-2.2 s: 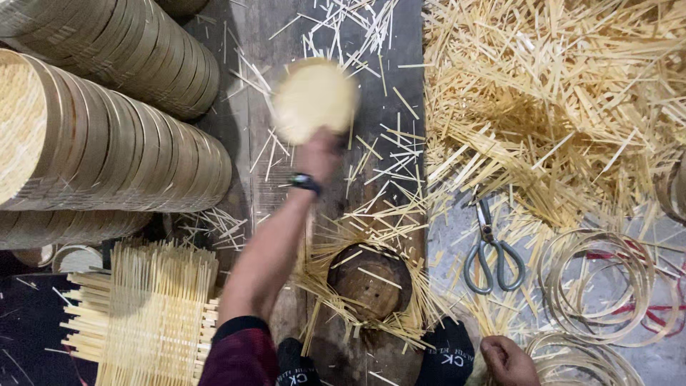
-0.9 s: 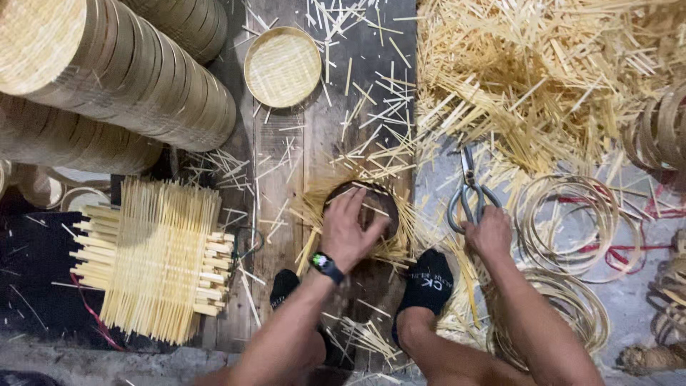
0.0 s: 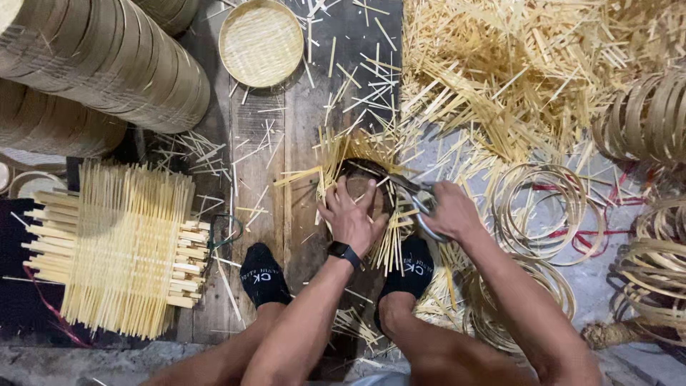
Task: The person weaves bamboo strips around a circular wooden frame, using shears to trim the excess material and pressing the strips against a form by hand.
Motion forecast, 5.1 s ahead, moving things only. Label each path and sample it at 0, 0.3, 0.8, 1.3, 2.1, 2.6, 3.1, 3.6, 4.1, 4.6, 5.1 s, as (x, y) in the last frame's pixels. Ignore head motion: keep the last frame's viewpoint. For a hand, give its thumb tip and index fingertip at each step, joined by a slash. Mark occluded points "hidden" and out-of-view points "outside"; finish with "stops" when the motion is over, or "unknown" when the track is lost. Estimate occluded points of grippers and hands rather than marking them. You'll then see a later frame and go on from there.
large metal shears: (413, 190) (429, 191) (432, 190) (414, 189) (430, 190) (440, 204) hidden hidden hidden (408, 185) (400, 182)
dark round wooden form: (362, 193) (363, 194) (365, 203) (368, 206) (370, 203) (360, 204) (354, 203) (358, 196) (372, 190) (362, 196) (361, 207)
bunch of woven bamboo offcuts: hidden hidden hidden hidden (373, 171) (389, 183) (426, 190) (449, 194) (457, 189) (463, 187) (462, 206)
left hand: (382, 224)/(374, 185) (375, 227)/(378, 191) (365, 234)/(386, 208) (362, 235)/(388, 209) (367, 236)/(380, 208) (382, 215)/(340, 183) (376, 217)/(334, 179) (381, 216)/(363, 176) (393, 209)/(383, 165) (379, 223)/(385, 187) (364, 237)/(387, 193)
right hand: (418, 210)/(437, 198) (436, 205)/(453, 199) (439, 203)/(463, 188) (428, 200)/(445, 192) (441, 203)/(459, 198) (441, 209)/(457, 192) (420, 203)/(441, 197) (416, 201)/(436, 196) (428, 192)/(450, 192) (419, 199)/(441, 197) (417, 202)/(440, 199)

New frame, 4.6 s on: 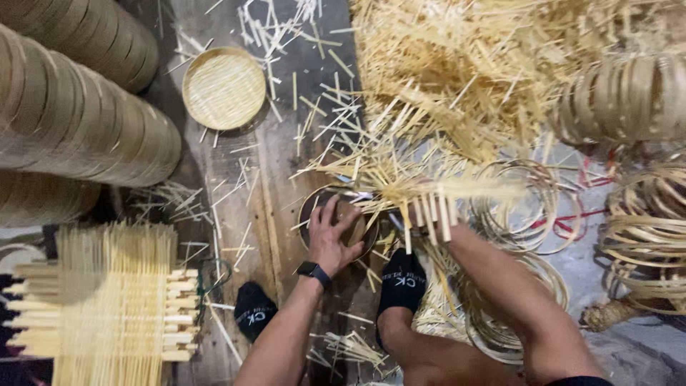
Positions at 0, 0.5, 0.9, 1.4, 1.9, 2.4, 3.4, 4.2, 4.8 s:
large metal shears: (384, 204) (375, 203) (373, 206) (462, 140) (437, 209) (433, 153) (437, 182) (433, 187) (433, 187)
dark round wooden form: (339, 223) (340, 234) (337, 233) (337, 229) (344, 238) (341, 235) (343, 241) (343, 244) (340, 230)
round woven bamboo tray: (339, 224) (340, 236) (337, 234) (337, 230) (344, 238) (341, 235) (343, 241) (343, 243) (340, 231)
bunch of woven bamboo offcuts: (434, 198) (436, 216) (435, 215) (451, 133) hidden hidden hidden hidden hidden
left hand: (360, 247)/(359, 211) (348, 263)/(361, 217) (357, 260)/(356, 217) (364, 256)/(358, 217) (321, 185)/(291, 171) (328, 207)/(316, 197) (342, 200)/(334, 199) (306, 229)/(303, 232) (316, 251)/(318, 248)
right hand: (396, 216)/(417, 210) (394, 219)/(416, 212) (401, 210)/(423, 204) (463, 167)/(490, 166) (453, 211)/(463, 207) (427, 159)/(445, 171) (424, 213)/(436, 213) (377, 246)/(383, 243) (373, 247)/(372, 250)

